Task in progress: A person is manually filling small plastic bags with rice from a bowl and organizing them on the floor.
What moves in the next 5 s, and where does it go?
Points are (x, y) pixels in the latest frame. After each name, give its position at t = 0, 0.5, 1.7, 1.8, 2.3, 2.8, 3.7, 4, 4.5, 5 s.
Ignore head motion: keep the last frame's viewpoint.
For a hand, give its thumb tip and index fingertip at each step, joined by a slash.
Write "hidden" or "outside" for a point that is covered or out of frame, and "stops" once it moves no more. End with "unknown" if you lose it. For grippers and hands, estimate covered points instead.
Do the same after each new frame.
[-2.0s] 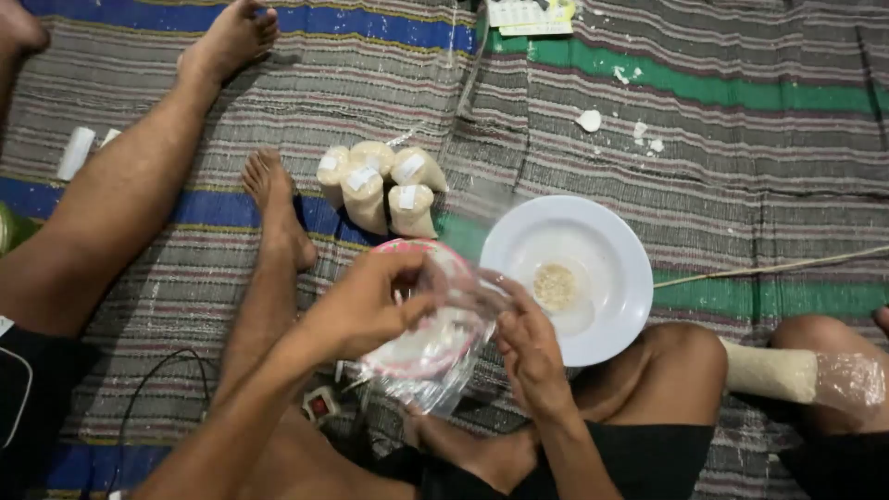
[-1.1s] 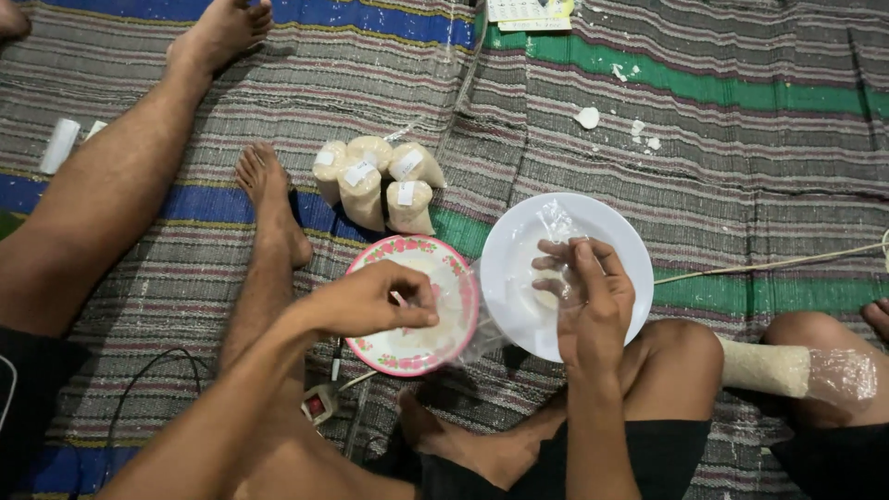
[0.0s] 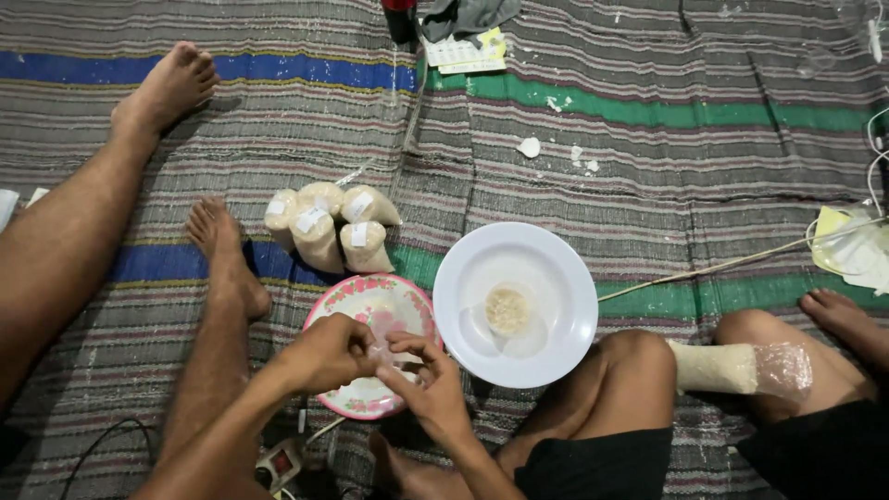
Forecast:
small clear plastic bag: (385, 350) (391, 352) (398, 331) (399, 328) (402, 329) (390, 336) (393, 357) (390, 343) (384, 358) (409, 351)
left hand: (368, 366)/(367, 366) (365, 351)/(364, 353) (386, 338)/(383, 345) (386, 331)/(385, 340) (398, 352)/(392, 328) (365, 333)/(368, 320) (384, 326)/(389, 325) (383, 325)/(385, 312) (375, 334)/(374, 324) (395, 347)/(385, 341)
right hand: (384, 377)/(391, 355) (398, 378)/(404, 354) (417, 340)/(412, 342) (419, 340)/(411, 341) (437, 330)/(424, 328) (395, 348)/(407, 343) (419, 347)/(419, 339) (405, 344)/(418, 338) (400, 350)/(395, 347) (413, 356)/(400, 332)

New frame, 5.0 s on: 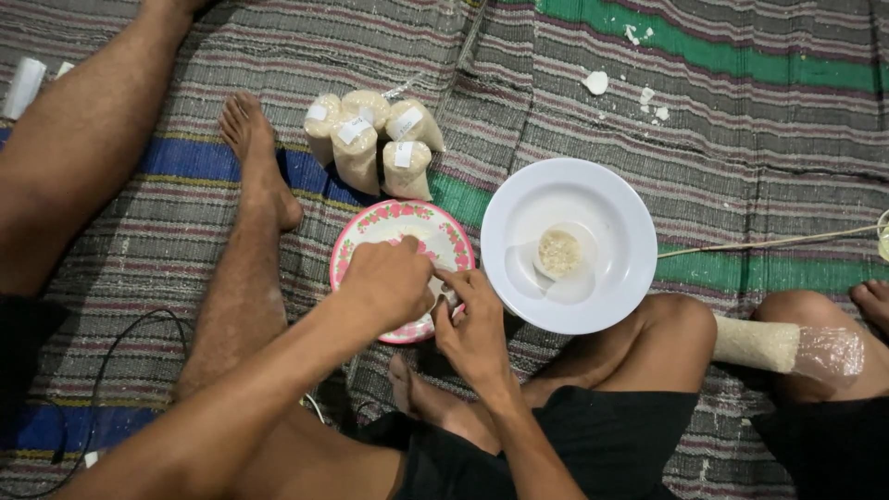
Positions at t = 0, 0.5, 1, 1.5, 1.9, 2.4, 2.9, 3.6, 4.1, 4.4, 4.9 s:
small clear plastic bag: (439, 294) (440, 299) (447, 345) (573, 325) (606, 284) (542, 275) (535, 278) (538, 289) (542, 297) (538, 267) (541, 264)
translucent plastic cup: (560, 251) (560, 251) (560, 251) (555, 262) (532, 233) (531, 209) (537, 224) (548, 222) (561, 221) (535, 210) (521, 240)
left hand: (424, 288)/(413, 280) (404, 315)/(404, 295) (521, 237)/(518, 214) (543, 247)/(524, 245) (519, 214)/(509, 221) (535, 215)/(496, 210) (553, 241)/(515, 221) (566, 244)/(529, 218) (588, 256)/(554, 224) (550, 207)/(518, 173) (505, 223)/(515, 230)
right hand: (444, 301)/(433, 274) (442, 301)/(440, 279) (471, 345)/(461, 325) (612, 343)/(609, 316) (623, 287)/(625, 262) (562, 250)/(558, 238) (560, 252)/(557, 233) (561, 258)/(560, 233) (561, 259)/(556, 237) (571, 257)/(564, 234) (571, 258)/(565, 235)

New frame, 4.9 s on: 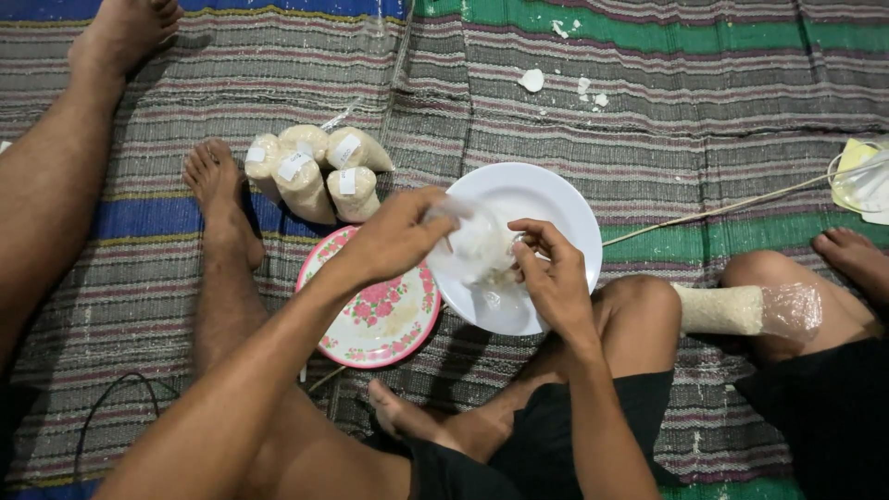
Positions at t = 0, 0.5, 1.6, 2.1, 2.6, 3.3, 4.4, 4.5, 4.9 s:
small clear plastic bag: (493, 260) (499, 265) (513, 258) (420, 243) (367, 295) (372, 296) (382, 306) stops
translucent plastic cup: (463, 239) (469, 313) (481, 310) (398, 340) (348, 370) (369, 366) (353, 316) (350, 316) (350, 306)
left hand: (444, 226)/(458, 231) (461, 295)/(457, 278) (473, 285)/(464, 268) (384, 337)/(394, 278) (336, 349)/(336, 332) (359, 342)/(349, 335) (338, 301)/(350, 309) (337, 305)/(352, 310) (341, 285)/(357, 297)
right hand: (521, 249)/(512, 228) (532, 251)/(509, 238) (550, 243)/(550, 232) (482, 253)/(465, 232) (398, 279)/(395, 280) (388, 303)/(386, 278) (400, 287)/(395, 292) (402, 286)/(395, 290) (402, 273)/(396, 284)

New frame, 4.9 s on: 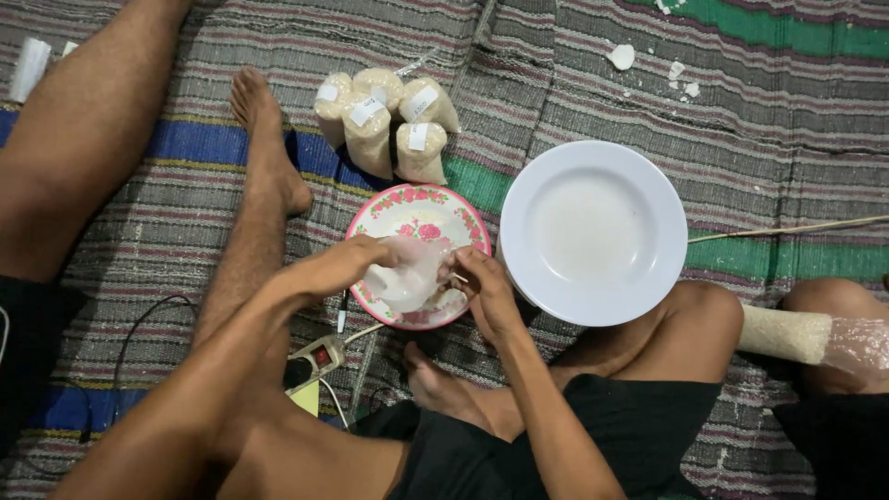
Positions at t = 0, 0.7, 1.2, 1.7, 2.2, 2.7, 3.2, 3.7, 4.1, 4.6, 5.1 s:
small clear plastic bag: (433, 275) (433, 275) (440, 276) (430, 272) (414, 271) (415, 278) (411, 272) (414, 293) stops
translucent plastic cup: (401, 276) (400, 277) (411, 274) (389, 255) (371, 266) (386, 272) (373, 262) (367, 230) (414, 228) (500, 213) (528, 171)
white deep plate: (593, 233) (593, 233) (593, 233) (593, 233) (593, 233) (593, 233) (593, 233) (593, 233) (593, 233) (577, 247) (616, 268)
left hand: (397, 254)/(408, 268) (378, 254)/(388, 281) (396, 260)/(410, 271) (381, 239)/(390, 260) (360, 244)/(370, 265) (375, 239)/(374, 257) (356, 235)/(371, 254) (348, 216)/(378, 208) (397, 182)/(419, 217) (511, 219)/(480, 189) (541, 190)/(500, 145)
right hand: (458, 251)/(449, 261) (449, 250)/(445, 260) (459, 244)/(448, 264) (432, 270)/(450, 243) (425, 260)/(430, 254) (425, 257)/(426, 255) (409, 283)/(407, 279) (430, 286)/(422, 270) (490, 354)/(488, 341) (622, 299)/(622, 307) (688, 314)/(684, 295)

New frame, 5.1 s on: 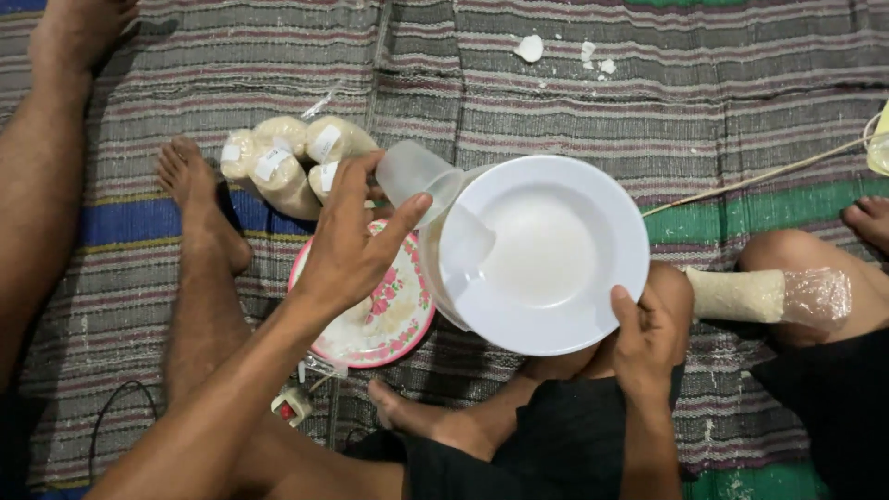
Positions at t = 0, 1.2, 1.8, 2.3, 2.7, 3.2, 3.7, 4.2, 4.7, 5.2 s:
translucent plastic cup: (417, 181) (501, 272) (509, 221) (482, 176) (485, 259) hidden hidden hidden hidden hidden
white deep plate: (543, 254) (687, 239) (564, 247) (568, 250) (659, 240) (536, 265) (525, 279) (529, 285) (505, 288) (516, 288)
left hand: (427, 197)/(390, 159) (503, 256)/(476, 232) (518, 247)/(480, 180) (485, 213)/(446, 131) (467, 228)/(458, 236) (487, 410)/(471, 348) (492, 431)/(528, 361) (489, 449)/(522, 374) (545, 483)/(572, 392) (507, 423)/(527, 315)
right hand: (620, 287)/(618, 268) (664, 325)/(696, 266) (588, 337)/(593, 284) (591, 345)/(595, 296) (650, 361)/(689, 275) (582, 388)/(594, 300) (575, 410)/(583, 322) (579, 425)/(592, 333) (586, 427)/(578, 348) (576, 416)/(580, 328)

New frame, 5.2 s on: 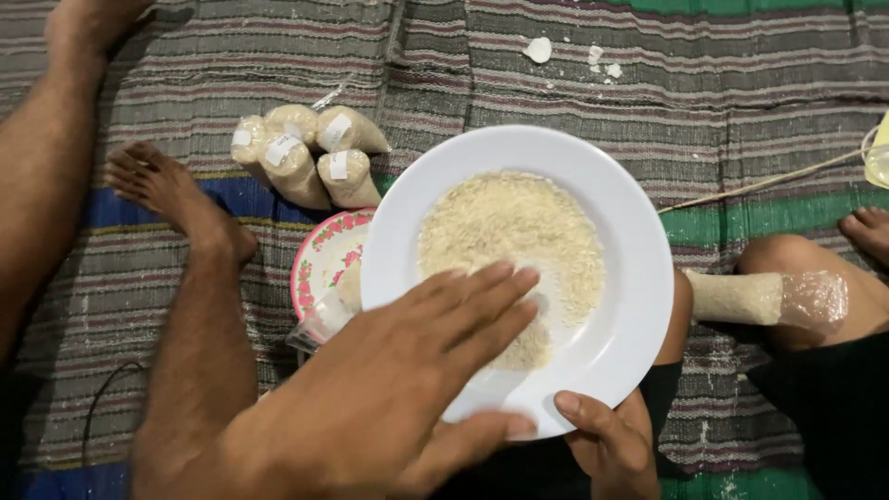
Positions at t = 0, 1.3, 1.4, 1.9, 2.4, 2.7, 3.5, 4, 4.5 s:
white deep plate: (517, 282) (534, 276) (534, 275) (556, 284) (553, 283) (550, 278) (532, 289) (526, 295) (514, 295)
left hand: (510, 419)/(528, 309) (517, 484)/(504, 352) (519, 469)/(488, 332) (529, 488)/(512, 349) (524, 472)/(499, 360) (526, 470)/(503, 359) (526, 462)/(508, 336) (535, 471)/(521, 342) (537, 478)/(531, 359)
right hand: (574, 412)/(577, 324) (553, 430)/(576, 329) (551, 430)/(576, 327) (551, 446)/(591, 324) (553, 449)/(589, 328) (557, 446)/(581, 328) (550, 450)/(561, 342) (550, 457)/(560, 352) (543, 457)/(552, 354)

